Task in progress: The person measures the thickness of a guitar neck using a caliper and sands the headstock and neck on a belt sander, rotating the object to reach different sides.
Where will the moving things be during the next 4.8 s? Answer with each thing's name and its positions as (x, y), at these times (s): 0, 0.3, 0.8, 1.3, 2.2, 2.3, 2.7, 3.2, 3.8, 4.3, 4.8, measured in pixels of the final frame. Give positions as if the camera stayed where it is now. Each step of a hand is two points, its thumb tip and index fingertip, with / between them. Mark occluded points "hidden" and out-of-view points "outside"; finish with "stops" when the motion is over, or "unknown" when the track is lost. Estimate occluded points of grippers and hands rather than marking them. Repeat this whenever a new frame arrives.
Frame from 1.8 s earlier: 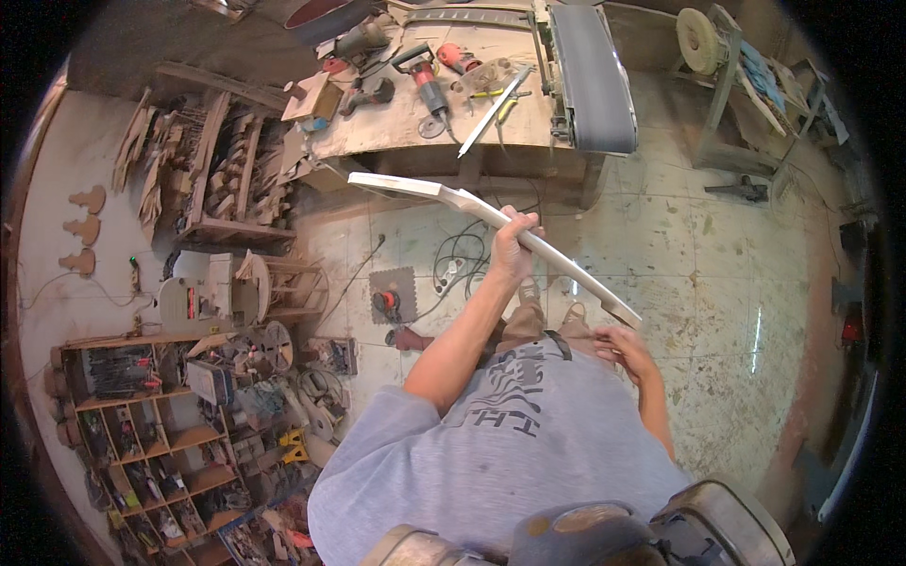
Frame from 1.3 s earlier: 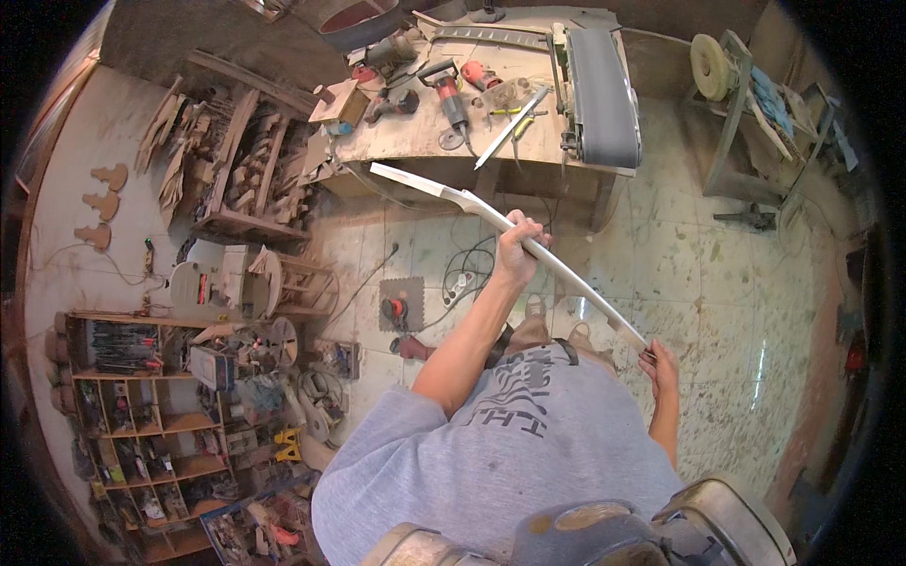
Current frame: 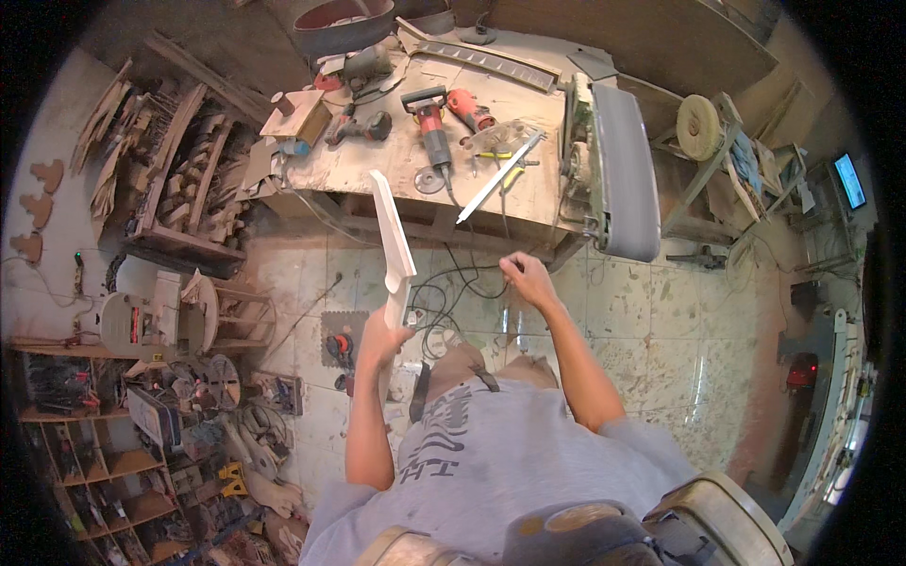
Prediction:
wooden guitar neck with pointed headstock: (394, 311) (392, 331) (388, 313) (382, 307) (367, 346) (367, 349) (364, 363) (361, 375) (362, 382) stops
long steel caliper: (503, 174) (503, 174) (510, 189) (533, 187) (426, 231) (427, 233) (432, 241) (438, 241) (441, 246) stops
left hand: (411, 333)/(402, 326) (408, 358)/(401, 356) (404, 344)/(401, 334) (398, 337)/(394, 328) (372, 386)/(375, 372) (372, 389)/(375, 376) (364, 408)/(370, 396) (359, 417)/(362, 405) (361, 419)/(366, 405) (366, 417)/(376, 401) (371, 413)/(379, 395)
right hand: (502, 262)/(506, 265) (473, 210)/(479, 218) (512, 167)/(535, 167) (534, 161)/(546, 172) (388, 232)/(398, 217) (390, 235)/(400, 220) (395, 247)/(398, 233) (398, 249)/(401, 236) (403, 256)/(406, 237) (410, 256)/(412, 234) (410, 255)/(414, 231)

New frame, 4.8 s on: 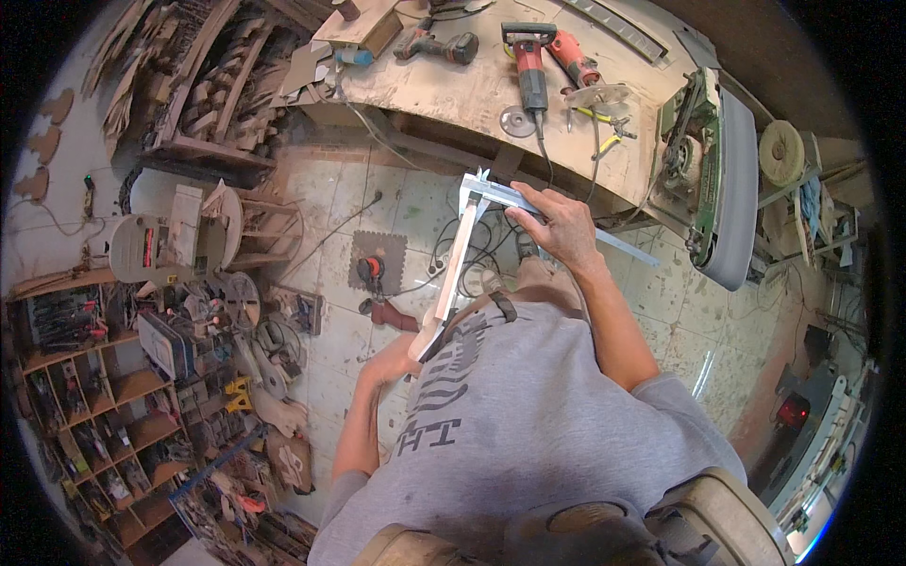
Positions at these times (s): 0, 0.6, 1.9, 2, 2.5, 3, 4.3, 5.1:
wooden guitar neck with pointed headstock: (425, 337) (432, 329) (432, 323) (431, 322) (432, 324) (433, 326) (444, 310) (445, 289)
long steel caliper: (561, 218) (547, 243) (550, 255) (550, 254) (545, 254) (548, 261) (567, 212) (563, 252)
left hand: (426, 373)/(434, 351) (427, 369)/(427, 358) (432, 361)/(433, 351) (431, 363)/(433, 350) (431, 363)/(432, 352) (431, 364)/(435, 354) (449, 320)/(445, 316) (445, 310)/(429, 304)
right hand: (511, 214)/(517, 186) (511, 238)/(504, 206) (496, 258)/(490, 228) (496, 258)/(491, 228) (500, 258)/(481, 224) (496, 265)/(477, 230) (543, 204)/(545, 171) (519, 233)/(517, 201)

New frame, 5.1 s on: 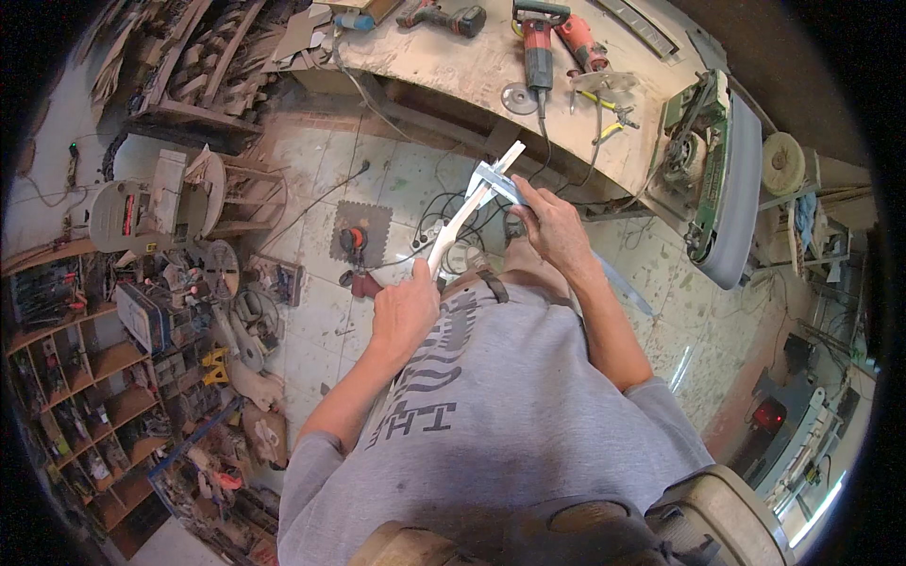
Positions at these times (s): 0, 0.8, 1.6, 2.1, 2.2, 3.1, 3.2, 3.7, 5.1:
wooden guitar neck with pointed headstock: (433, 263) (441, 266) (444, 268) (435, 243) (434, 234) (541, 169) (580, 152) (647, 152) (657, 91)
long steel caliper: (559, 233) (575, 230) (576, 228) (595, 169) (599, 172) (607, 151) stops
left hand: (433, 285)/(416, 278) (438, 291)/(423, 283) (445, 292)/(428, 284) (437, 272)/(420, 262) (436, 262)/(419, 253) (524, 185)/(550, 132) (564, 170)/(607, 119) (643, 159)/(687, 136) (718, 130)/(691, 127)
right hand: (515, 210)/(515, 177) (529, 201)/(534, 174) (534, 203)/(539, 180) (586, 139)/(596, 127) (607, 125)/(613, 123) (707, 136)/(707, 136) (740, 174)/(740, 169) (749, 195)/(746, 193) (748, 186)/(746, 192)

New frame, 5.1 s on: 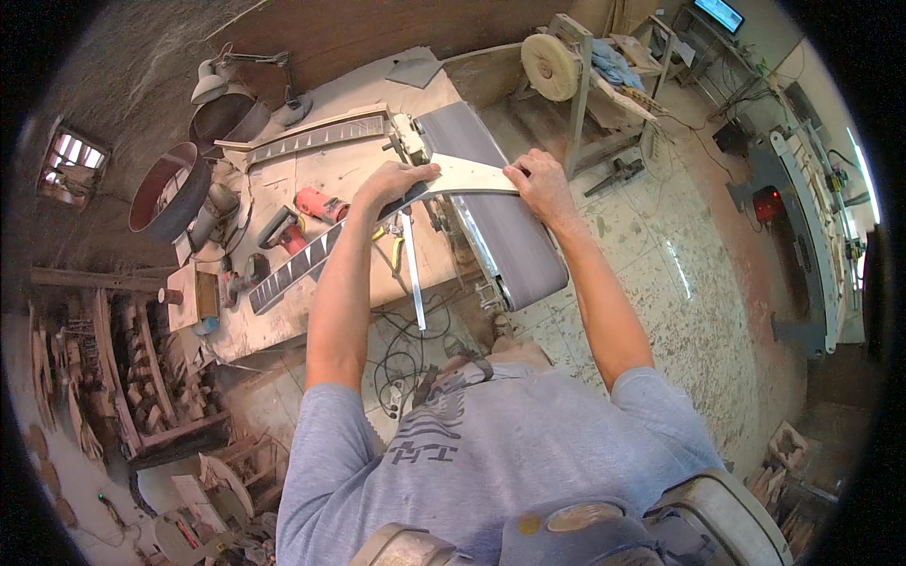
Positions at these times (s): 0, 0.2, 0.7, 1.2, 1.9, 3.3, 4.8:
wooden guitar neck with pointed headstock: (371, 211) (364, 208) (381, 210) (382, 237) (384, 239) (375, 200) (361, 210)
left hand: (440, 167)/(427, 189) (431, 168)/(411, 194) (453, 167)/(433, 192) (422, 169)/(420, 196) (421, 167)/(416, 200) (443, 171)/(422, 190) (430, 175)/(405, 200)
right hand: (507, 171)/(515, 174) (495, 174)/(502, 176) (520, 168)/(527, 172) (484, 150)/(489, 148) (477, 140)/(481, 137) (510, 180)/(518, 184) (495, 184)/(505, 186)

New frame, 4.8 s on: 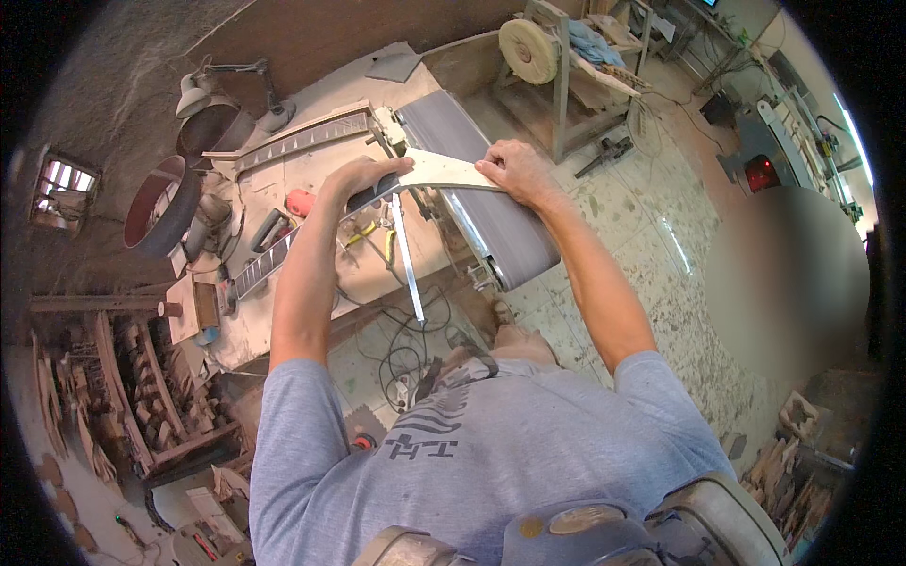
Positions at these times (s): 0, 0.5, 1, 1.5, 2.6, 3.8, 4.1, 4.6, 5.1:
wooden guitar neck with pointed headstock: (348, 205) (369, 207) (370, 219) (365, 222) (442, 266) (593, 184) (587, 184) (579, 169) (561, 158)
left hand: (414, 164)/(392, 192) (432, 159)/(414, 186) (427, 157)/(415, 187) (414, 158)/(403, 192) (439, 205)/(464, 257) (365, 163)/(384, 160) (472, 115)/(463, 101) (478, 138)/(483, 97) (459, 140)/(457, 98)
right hand: (480, 168)/(490, 169) (499, 153)/(508, 155) (492, 143)/(501, 144) (477, 140)/(485, 137) (559, 241)/(535, 207) (613, 211)/(600, 174) (608, 190)/(579, 162) (599, 172)/(566, 149) (584, 160)/(551, 136)

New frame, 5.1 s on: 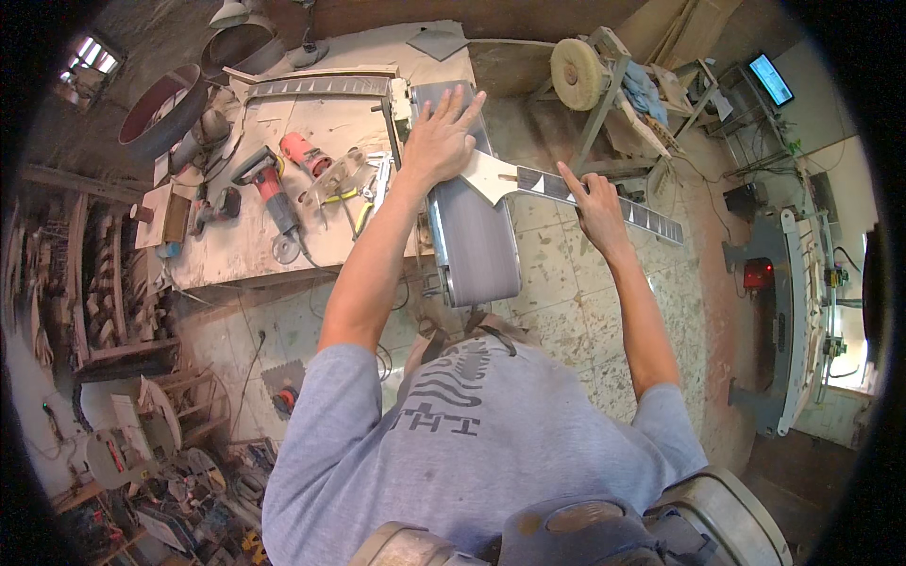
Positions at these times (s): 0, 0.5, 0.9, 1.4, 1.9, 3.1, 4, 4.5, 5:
wooden guitar neck with pointed headstock: (562, 190) (558, 178) (564, 177) (562, 180) (552, 170) (561, 163) (560, 160) (569, 156) (541, 148)
left hand: (465, 136)/(480, 94) (461, 138)/(467, 91) (466, 138)/(473, 92) (465, 134)/(474, 89) (451, 134)/(457, 89) (465, 127)/(466, 85) (463, 128)/(463, 88) (478, 127)/(472, 89) (444, 130)/(434, 91)
right hand: (586, 199)/(561, 165) (586, 184)/(561, 152) (590, 184)/(567, 153) (590, 192)/(569, 159) (583, 187)/(563, 153) (593, 176)/(578, 150) (590, 174)/(577, 148) (596, 174)/(584, 143) (569, 164)/(556, 134)

